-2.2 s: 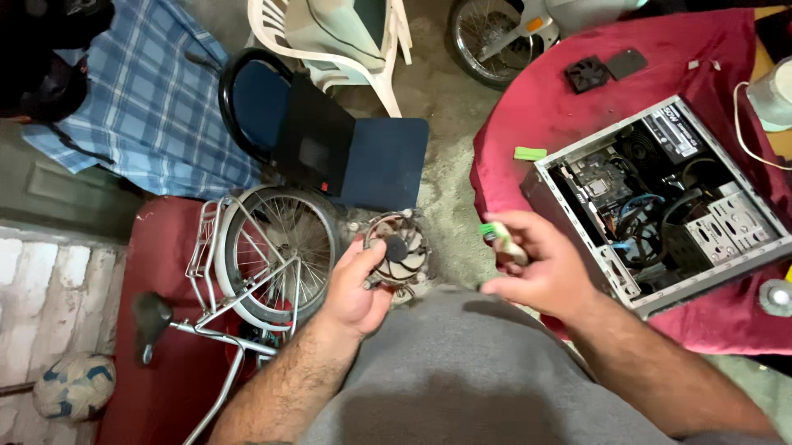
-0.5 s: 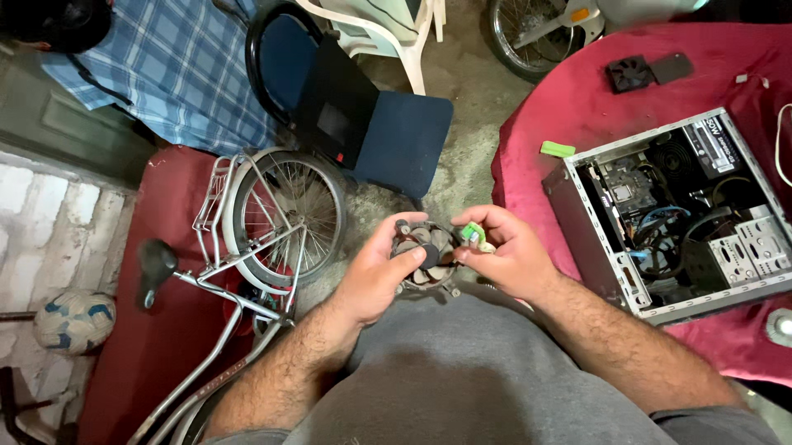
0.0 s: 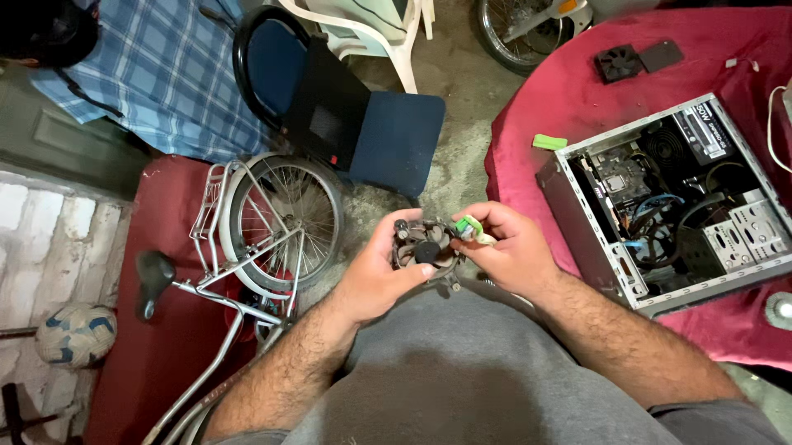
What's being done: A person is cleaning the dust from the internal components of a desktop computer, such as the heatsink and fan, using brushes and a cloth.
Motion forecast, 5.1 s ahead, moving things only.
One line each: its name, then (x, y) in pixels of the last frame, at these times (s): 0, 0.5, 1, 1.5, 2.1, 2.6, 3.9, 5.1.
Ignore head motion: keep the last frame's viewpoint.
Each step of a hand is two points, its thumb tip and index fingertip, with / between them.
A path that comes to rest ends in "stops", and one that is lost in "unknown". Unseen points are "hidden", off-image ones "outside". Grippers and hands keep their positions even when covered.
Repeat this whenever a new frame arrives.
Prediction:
round CPU cooler fan: (424, 251) (421, 240) (410, 241) (413, 252) (433, 258) (451, 244) (571, 322) (765, 349)
green and white toothbrush: (476, 231) (471, 230) (499, 232) (503, 194) (454, 218) (481, 223) (653, 337) outside
left hand: (428, 269)/(420, 213) (416, 251)/(414, 214) (406, 245)/(399, 215) (399, 241)/(407, 235) (422, 269)/(435, 257) (402, 259)/(374, 196) (561, 334)/(570, 315) (757, 368)/(758, 314)
right hand: (454, 241)/(456, 215) (458, 236)/(460, 210) (509, 246)/(502, 240) (513, 218)/(510, 209) (464, 293)/(459, 218) (457, 288)/(462, 210) (665, 357)/(653, 348) outside

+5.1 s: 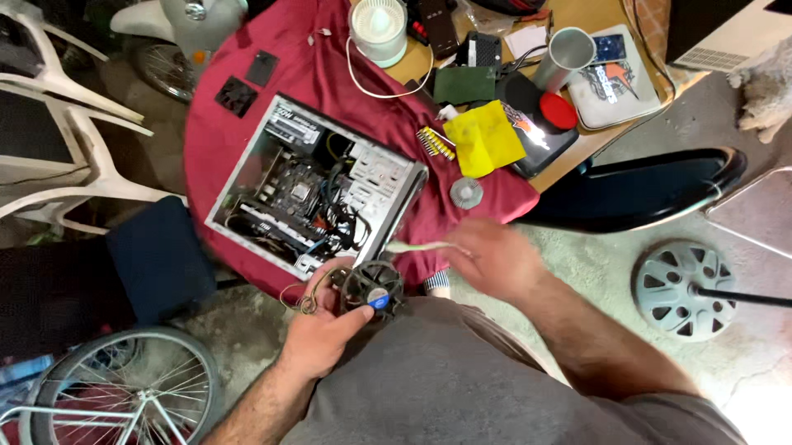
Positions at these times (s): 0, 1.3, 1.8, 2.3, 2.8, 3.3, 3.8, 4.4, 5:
round CPU cooler fan: (372, 290) (378, 257) (391, 247) (390, 238) (346, 241) (343, 245) (345, 240) (336, 243) (327, 253)
green and white toothbrush: (428, 246) (431, 203) (431, 239) (437, 265) (463, 226) (445, 223) stops
yellow cloth: (484, 138) (484, 138) (484, 138) (484, 138) (484, 138) (484, 138) (484, 147) (468, 111) (385, 126)
small white spray bottle: (448, 112) (448, 112) (448, 112) (448, 112) (448, 112) (448, 112) (448, 112) (448, 112) (407, 143)
left hand: (371, 312)/(357, 267) (381, 273)/(363, 229) (392, 265)/(373, 218) (389, 256)/(372, 211) (347, 251)/(320, 223) (343, 256)/(309, 230) (347, 250)/(313, 224) (336, 254)/(303, 230) (326, 265)/(292, 238)
right hand: (438, 254)/(438, 255) (439, 213)/(454, 224) (445, 238)/(450, 240) (450, 261)/(455, 266) (476, 233)/(483, 241) (457, 205)/(453, 207) (505, 161)/(499, 157) (481, 138)/(477, 122) (423, 170)/(409, 152)

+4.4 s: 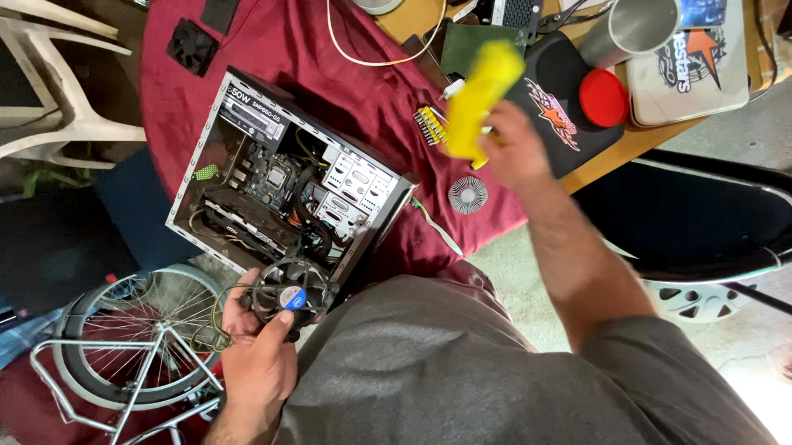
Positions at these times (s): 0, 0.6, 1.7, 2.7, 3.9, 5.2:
round CPU cooler fan: (292, 293) (283, 299) (286, 288) (227, 386) outside outside
yellow cloth: (480, 99) (370, 110) (370, 110) (370, 110) (370, 110) hidden
thin black paintbrush: hidden hidden hidden (340, 313) outside outside
small white spray bottle: (453, 90) (401, 128) (406, 144) hidden hidden hidden
left hand: (289, 313)/(255, 273) (280, 319)/(243, 281) (281, 306)/(249, 271) (230, 406)/(190, 376) outside outside
right hand: (493, 132)/(491, 109) (417, 164)/(402, 139) (489, 181)/(473, 155) (336, 321)/(334, 305) outside outside

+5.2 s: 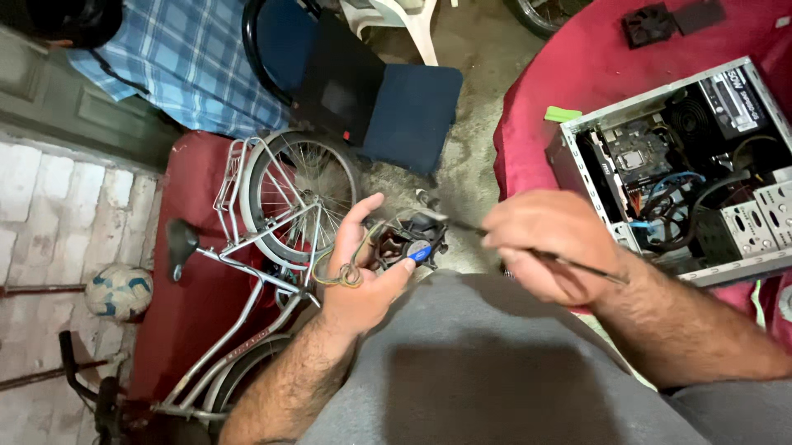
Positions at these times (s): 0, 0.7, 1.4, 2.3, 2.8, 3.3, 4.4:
round CPU cooler fan: (412, 244) (415, 246) (437, 244) (421, 241) (442, 264) (439, 258) (436, 259)
thin black paintbrush: (526, 247) (553, 253) (485, 190) (490, 184) (548, 253) (565, 228) (533, 248)
left hand: (413, 262)/(380, 197) (421, 269)/(390, 225) (418, 284)/(433, 265) (415, 258)/(403, 222) (413, 256)/(431, 225) (420, 255)/(429, 221) (433, 264)/(421, 225)
right hand: (521, 248)/(490, 251) (551, 253)/(525, 256) (461, 275)/(470, 213) (462, 288)/(475, 234) (537, 259)/(510, 258) (525, 230)/(515, 231) (504, 258)/(494, 250)

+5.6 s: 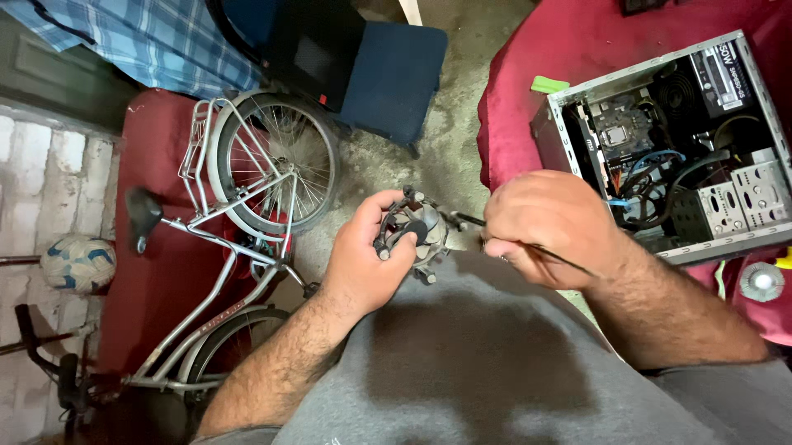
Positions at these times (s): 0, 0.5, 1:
thin black paintbrush: (522, 244) (524, 224) (564, 200)
right hand: (484, 250)/(479, 232) (496, 233)/(488, 234) (541, 204)/(522, 211)

